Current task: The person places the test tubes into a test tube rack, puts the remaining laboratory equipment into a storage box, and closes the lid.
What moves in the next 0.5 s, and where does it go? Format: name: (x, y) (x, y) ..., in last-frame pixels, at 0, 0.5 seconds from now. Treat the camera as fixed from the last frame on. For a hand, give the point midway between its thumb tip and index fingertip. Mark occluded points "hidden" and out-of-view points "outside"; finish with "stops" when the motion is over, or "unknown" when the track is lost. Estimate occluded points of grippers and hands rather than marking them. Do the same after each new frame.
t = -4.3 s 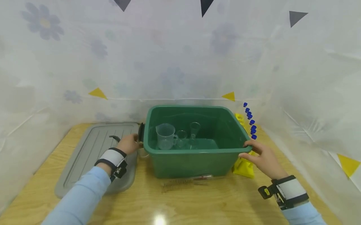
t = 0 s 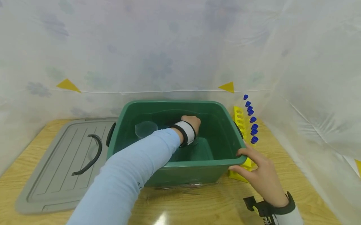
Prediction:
left hand: (197, 130) (203, 126)

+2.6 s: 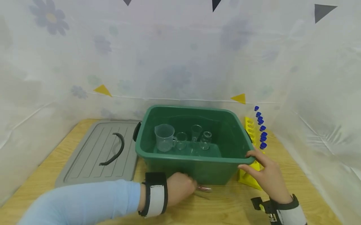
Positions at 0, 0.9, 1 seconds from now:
left hand: (190, 187) (182, 179) (182, 178)

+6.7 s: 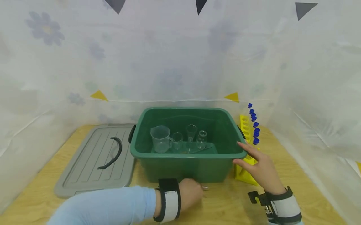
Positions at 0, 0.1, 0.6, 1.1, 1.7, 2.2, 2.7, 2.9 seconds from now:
clear plastic pipette: (204, 188) (204, 188) (204, 188) (203, 188) (202, 182) (201, 181) (204, 177) (207, 168)
left hand: (197, 196) (197, 195) (195, 192) (194, 190) (192, 184) (191, 181) (194, 176) (195, 167)

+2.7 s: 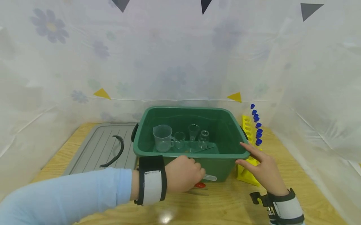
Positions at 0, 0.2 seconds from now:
clear plastic pipette: (206, 177) (210, 168)
left hand: (196, 176) (198, 167)

